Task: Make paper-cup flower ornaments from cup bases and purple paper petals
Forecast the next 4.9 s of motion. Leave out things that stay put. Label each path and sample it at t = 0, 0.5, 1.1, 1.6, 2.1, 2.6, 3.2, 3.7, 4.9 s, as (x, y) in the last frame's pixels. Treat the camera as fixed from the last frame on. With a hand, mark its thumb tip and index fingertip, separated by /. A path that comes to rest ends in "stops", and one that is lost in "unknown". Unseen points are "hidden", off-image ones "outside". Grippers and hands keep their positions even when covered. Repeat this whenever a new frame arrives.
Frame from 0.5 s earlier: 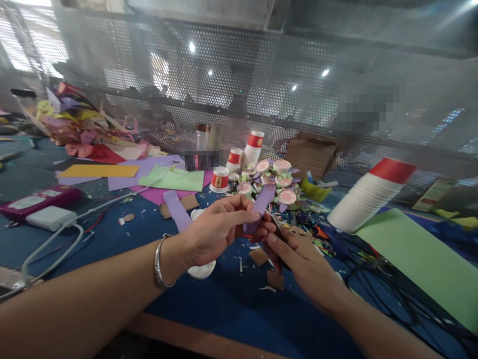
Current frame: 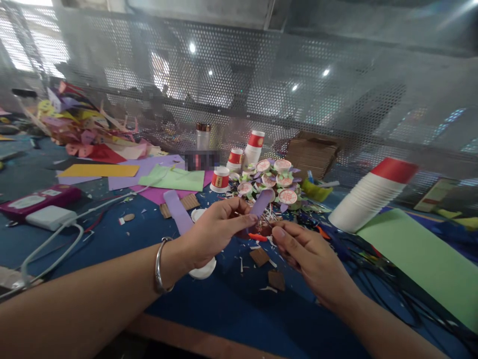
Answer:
purple paper strip: (261, 203) (271, 216) (270, 216) (268, 219) (261, 227) (262, 228) (263, 227) (264, 230) (243, 257)
left hand: (260, 216)/(251, 221) (265, 230)/(257, 235) (265, 232)/(257, 236) (267, 234)/(252, 233) (254, 241)/(271, 228) (260, 240)/(278, 223) (264, 239)/(276, 220) (263, 246)/(281, 223) (232, 241)/(243, 232)
right hand: (271, 228)/(267, 243) (270, 231)/(273, 255) (269, 231)/(276, 257) (269, 233)/(275, 258) (265, 237)/(260, 255) (267, 236)/(263, 257) (270, 234)/(268, 256) (271, 236)/(272, 265) (267, 236)/(277, 254)

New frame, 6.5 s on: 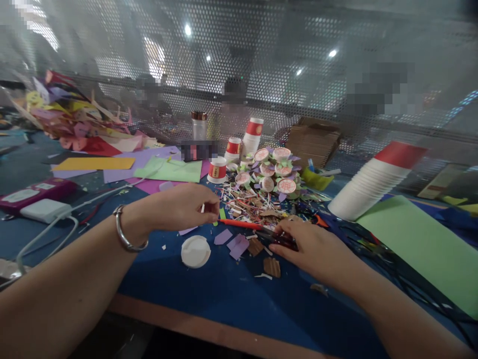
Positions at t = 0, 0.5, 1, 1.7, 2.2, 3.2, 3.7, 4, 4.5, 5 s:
dark-handled scissors: (278, 239) (272, 241) (268, 240) (270, 242) hidden hidden hidden hidden hidden hidden
small brown cardboard square: (272, 266) (272, 266) (272, 266) (272, 266) hidden hidden (260, 238) stops
left hand: (213, 217)/(212, 220) (222, 228)/(227, 235) (243, 250)/(251, 237) (233, 227)/(234, 226) (222, 202)/(220, 206) (243, 236)/(243, 234) (261, 244)/(259, 237) (263, 239)/(258, 237) (258, 242)/(253, 245) (256, 232)/(248, 244)
right hand: (274, 244)/(278, 243) (275, 240)/(284, 244) (277, 248)/(277, 250) (275, 240)/(279, 247) (266, 260)/(274, 263) (272, 276)/(266, 274) (260, 246)/(258, 235) (263, 235)/(261, 236) (262, 241)/(261, 249) (267, 234)/(267, 241)

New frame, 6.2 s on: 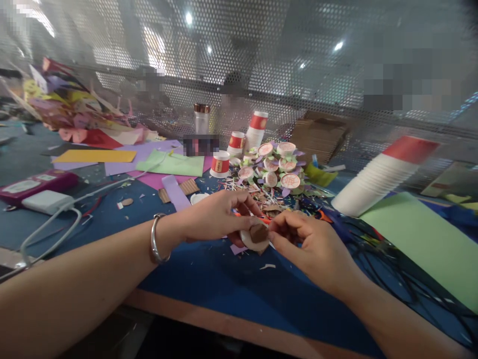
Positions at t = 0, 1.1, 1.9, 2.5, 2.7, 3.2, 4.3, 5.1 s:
small brown cardboard square: (258, 233) hidden (238, 260) stops
white paper cup base: (252, 237) (199, 234) stops
purple paper petal: hidden (239, 235) (248, 229) (254, 224) (256, 221) (243, 238) stops
purple paper petal: (227, 232) (227, 232) (227, 232) (227, 232) (227, 232) (227, 232) (228, 231) (246, 238)
left hand: (261, 223)/(262, 220) (249, 213)/(255, 214) (244, 244)/(250, 243) (267, 215)/(259, 215) (268, 210)/(257, 212) (232, 226)/(232, 225) (225, 233)/(224, 232) (254, 226)/(264, 231)
right hand: (270, 234)/(269, 241) (267, 228)/(268, 235) (267, 228)/(265, 232) (263, 228)/(262, 231) (264, 226)/(262, 228) (267, 230)/(268, 235) (268, 231)/(267, 237) (263, 226)/(267, 226)

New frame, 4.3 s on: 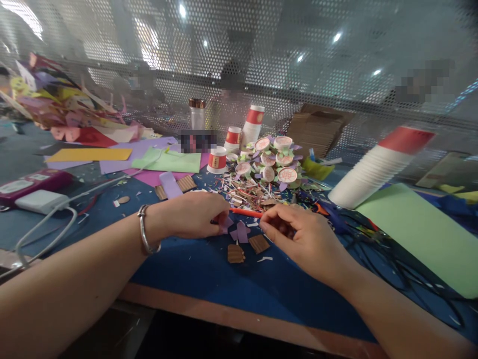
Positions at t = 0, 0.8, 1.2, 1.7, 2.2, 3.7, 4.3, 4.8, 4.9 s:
small brown cardboard square: (235, 253) (235, 253) (235, 254) (246, 238) (256, 222) (234, 182) (242, 183) (232, 180) (231, 179)
blue hot glue gun: (335, 215) (335, 215) (335, 215) (335, 215) (335, 215) (339, 216) (345, 176) (320, 166) (310, 170)
purple paper petal: (225, 225) (243, 233) (251, 236) stops
left hand: (222, 228)/(221, 226) (249, 219)/(259, 224) (243, 247)/(232, 233) (239, 245)/(239, 240) (259, 225)/(256, 222) (241, 180)/(236, 186) (248, 184)/(246, 186) (237, 183)/(234, 179) (236, 181)/(232, 176)
right hand: (264, 224)/(263, 231) (258, 219)/(262, 220) (261, 224)/(259, 224) (260, 227)/(259, 232) (259, 224)/(257, 230) (325, 214)/(334, 216) (329, 176)/(341, 185) (308, 168)/(303, 181) (298, 172)/(294, 187)

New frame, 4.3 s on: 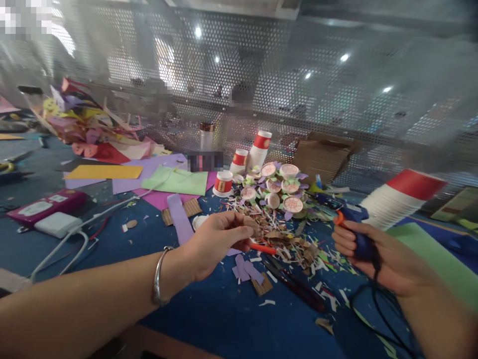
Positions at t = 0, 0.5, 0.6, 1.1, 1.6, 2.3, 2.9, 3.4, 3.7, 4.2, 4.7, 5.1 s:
small brown cardboard square: (249, 227) (238, 216) (237, 214) (242, 216) (245, 222) (246, 223) (246, 223) (247, 224) (250, 224) (244, 221) stops
blue hot glue gun: (353, 223) (326, 215) (316, 216) (308, 235) (303, 238) (304, 238) (304, 240) (303, 241) (313, 232) (336, 232) (331, 248) (325, 244)
left hand: (254, 229)/(253, 230) (244, 221)/(241, 216) (242, 219)/(239, 212) (245, 228)/(244, 216) (246, 232)/(247, 220) (247, 233)/(247, 221) (247, 234)/(247, 223) (242, 232)/(249, 225) (248, 233)/(255, 231) (248, 232)/(244, 218) stops
right hand: (336, 223)/(348, 233) (315, 219)/(310, 229) (305, 220)/(301, 233) (291, 242)/(300, 267) (289, 248)/(277, 242) (290, 250)/(278, 238) (292, 252)/(283, 251) (293, 254)/(279, 243) (298, 243)/(300, 256) (317, 234)/(328, 249) (323, 244)/(345, 262) (258, 271)/(255, 271)

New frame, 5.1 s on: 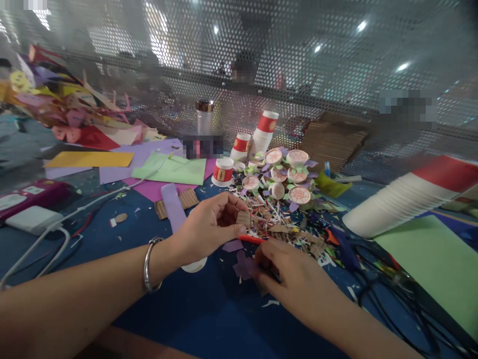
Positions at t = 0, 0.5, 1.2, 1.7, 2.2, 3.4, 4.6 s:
small brown cardboard square: (243, 218) (243, 217) (244, 220) (250, 229) (252, 233) (250, 226) (256, 228)
purple paper petal: (243, 265) (243, 265) (251, 261) (261, 232) (262, 234) (270, 228) (250, 218)
purple paper petal: (254, 269) (251, 284) (252, 294) stops
left hand: (250, 230)/(245, 213) (248, 228)/(244, 211) (250, 231)/(245, 212) (257, 240)/(256, 226) (260, 241)/(257, 229) (265, 234)/(259, 221) (265, 236)/(260, 227)
right hand: (261, 270)/(258, 271) (254, 285)/(260, 286) (255, 253)/(260, 254) (267, 226)/(270, 228) (265, 227)/(270, 230) (260, 235)/(258, 235) (261, 240)/(262, 240)

